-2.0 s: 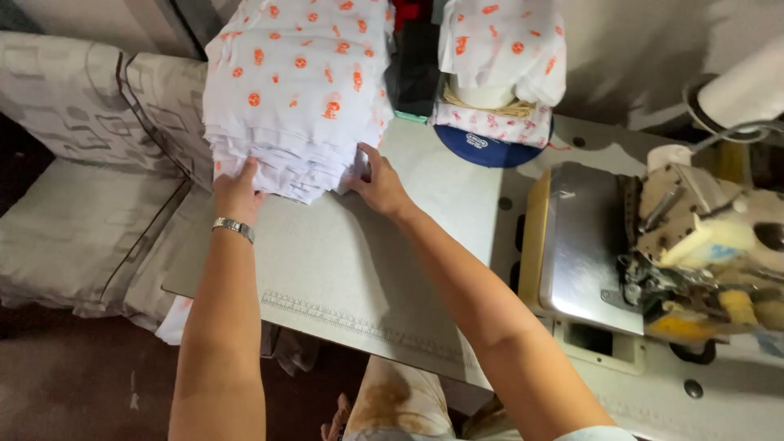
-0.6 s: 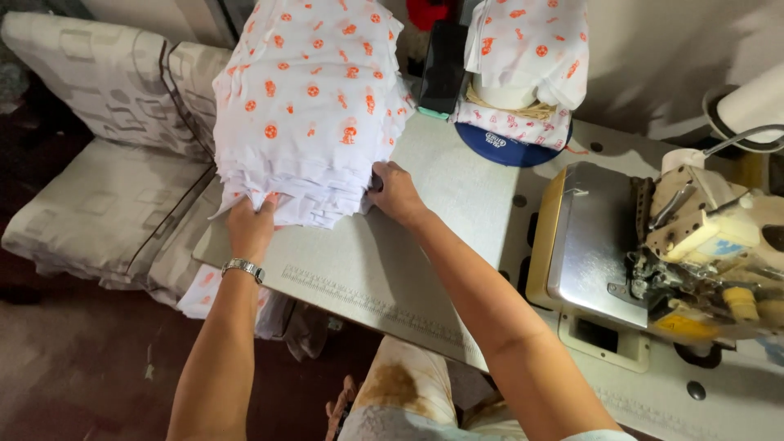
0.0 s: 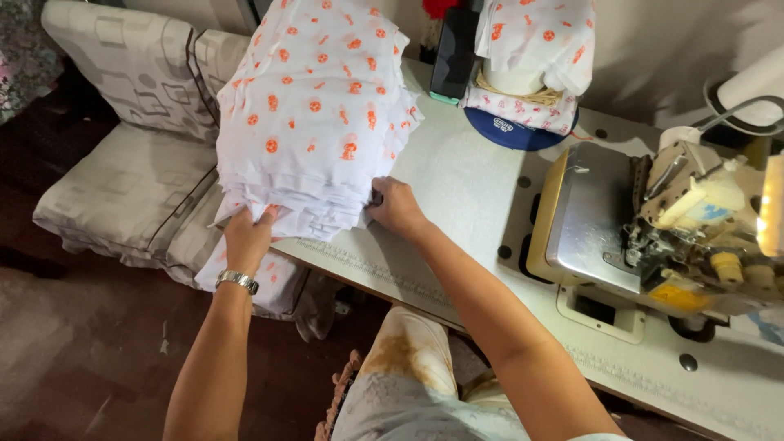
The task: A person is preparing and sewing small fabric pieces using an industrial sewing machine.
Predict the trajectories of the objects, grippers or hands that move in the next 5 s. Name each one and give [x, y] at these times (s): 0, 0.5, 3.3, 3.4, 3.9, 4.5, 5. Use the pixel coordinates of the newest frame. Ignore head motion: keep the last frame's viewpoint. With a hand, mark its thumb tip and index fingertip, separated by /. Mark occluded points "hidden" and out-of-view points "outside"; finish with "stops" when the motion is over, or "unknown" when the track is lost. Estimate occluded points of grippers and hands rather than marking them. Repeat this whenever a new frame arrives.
stack of white fabric with orange print: [316, 116] [310, 142] [343, 143] [339, 130] [307, 149] [317, 145] [317, 145]
white fabric piece with orange print: [311, 92] [311, 92] [311, 92] [311, 92] [311, 92] [302, 136] [309, 136]
left hand: [273, 215]/[264, 224] [262, 234]/[244, 238] [345, 207]/[332, 187] [339, 187]/[344, 188] [342, 213]/[338, 212] [338, 205]/[340, 223] [348, 211]/[347, 219]
right hand: [370, 209]/[375, 199] [353, 253]/[357, 245] [770, 340]/outside outside [405, 256]/[403, 246] [368, 209]/[371, 220] [367, 207]/[374, 209]

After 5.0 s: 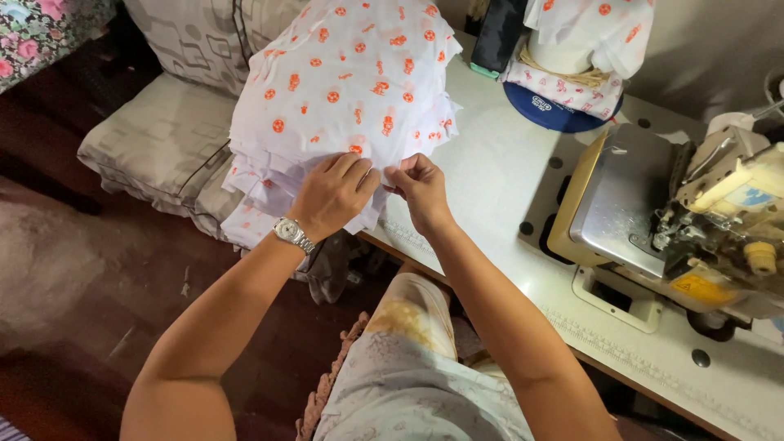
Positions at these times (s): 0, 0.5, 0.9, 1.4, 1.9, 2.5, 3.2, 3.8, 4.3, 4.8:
white fabric piece with orange print: [341, 80] [340, 80] [338, 84] [338, 82] [337, 82] [352, 82] [342, 74] [342, 67] [189, 32] [271, 20]
left hand: [369, 167]/[368, 175] [372, 170]/[367, 177] [377, 167]/[377, 168] [366, 169]/[364, 177] [376, 173]/[371, 163] [350, 76]/[357, 52] [372, 172]/[383, 109] [341, 78]/[345, 90] [83, 5]/outside outside
right hand: [388, 170]/[395, 172] [391, 171]/[401, 159] [388, 174]/[389, 164] [393, 171]/[388, 166] [383, 156]/[388, 165] [378, 175]/[384, 172] [383, 137]/[384, 149] [379, 141]/[371, 128] [366, 159]/[354, 122] [367, 183]/[353, 150]

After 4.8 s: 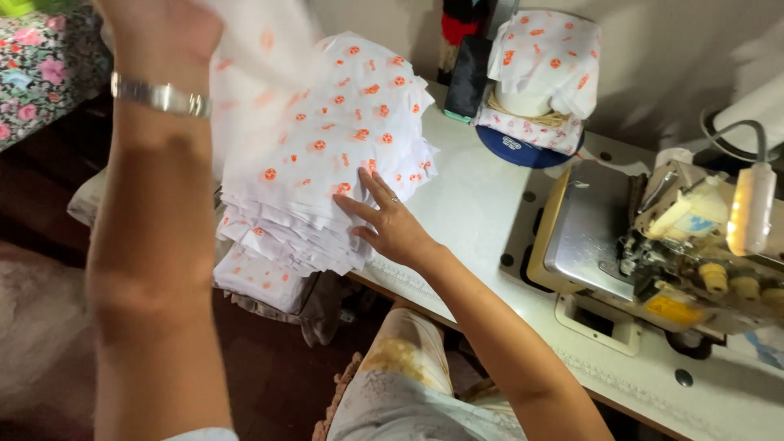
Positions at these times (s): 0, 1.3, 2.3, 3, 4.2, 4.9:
white fabric piece with orange print: [257, 80] [319, 127] [315, 119] stops
left hand: outside [231, 159]/[232, 161] [350, 184]/[361, 177] [357, 211]/[354, 218] [349, 193]/[352, 187] [351, 183]/[351, 181]
right hand: [350, 228]/[335, 198] [370, 207]/[388, 181] [374, 186]/[373, 193] [365, 221]/[368, 229] [358, 190]/[367, 183] [365, 192]/[365, 187]

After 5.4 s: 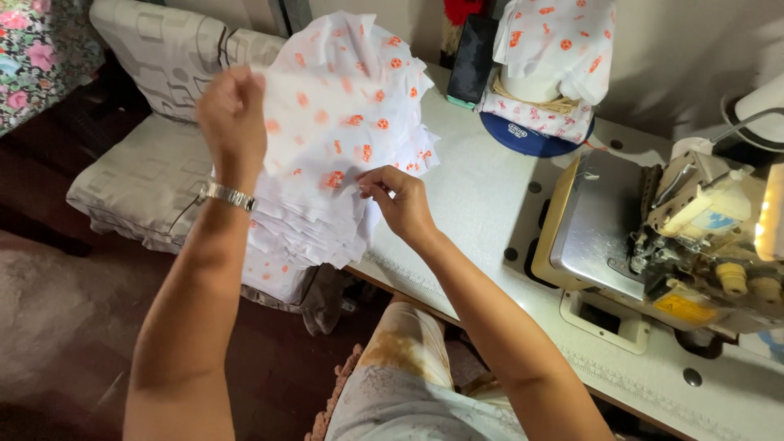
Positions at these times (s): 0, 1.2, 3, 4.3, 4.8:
white fabric piece with orange print: [312, 104] [310, 101] [378, 176] [621, 321] [611, 319]
left hand: [256, 75]/[262, 84] [336, 160]/[348, 149] [377, 64]/[374, 68] [715, 259]/[712, 258] [693, 247]/[698, 244]
right hand: [370, 187]/[362, 188] [358, 153]/[361, 149] [544, 311]/[538, 302] [610, 351]/[613, 338] [598, 347]/[619, 334]

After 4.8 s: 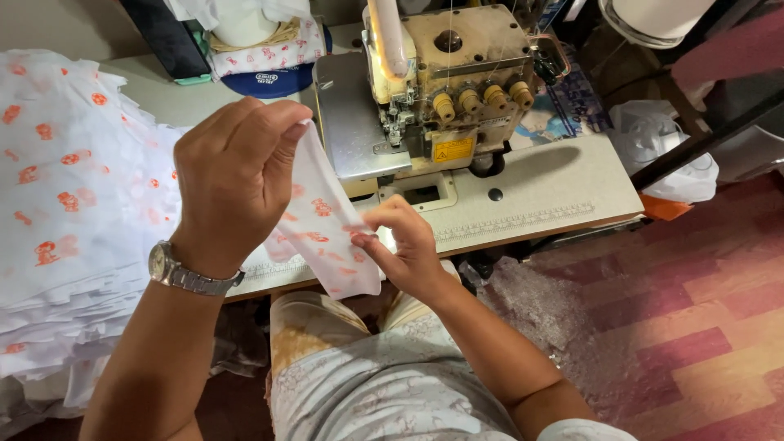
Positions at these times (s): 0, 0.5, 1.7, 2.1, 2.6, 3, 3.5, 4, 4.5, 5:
white fabric piece with orange print: [321, 214] [335, 224] [325, 235] [323, 236] [325, 234] [329, 233] [318, 242] [314, 252] [310, 250] [304, 250]
left hand: [298, 119]/[304, 112] [337, 137]/[336, 137] [323, 157]/[323, 156] [324, 158]/[324, 160] [333, 158]/[340, 155] [329, 143]/[340, 140] [313, 146]/[324, 145] [304, 159]/[306, 155] [302, 164]/[303, 161] [276, 155]/[301, 163]
right hand: [357, 238]/[360, 218] [355, 215]/[366, 207] [383, 48]/[384, 24] [383, 61]/[387, 20] [425, 122]/[428, 112] [355, 233]/[364, 227] [338, 256]/[345, 249] [339, 256]/[351, 227] [337, 247]/[349, 244] [327, 258]/[338, 260]

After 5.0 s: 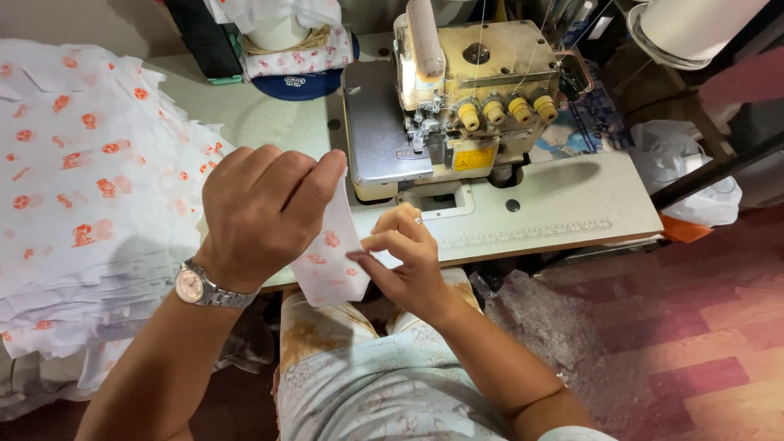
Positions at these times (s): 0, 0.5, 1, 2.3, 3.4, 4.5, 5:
white fabric piece with orange print: [331, 245] [325, 241] [313, 225] [379, 229] [373, 219] stops
left hand: [313, 152]/[336, 161] [306, 158]/[318, 155] [241, 135]/[251, 120] [413, 145]/[409, 150] stops
right hand: [350, 254]/[361, 257] [343, 288]/[346, 280] [402, 280]/[407, 275] [413, 215]/[432, 196] [411, 211]/[425, 204] [410, 206]/[430, 194] [409, 207]/[420, 201]

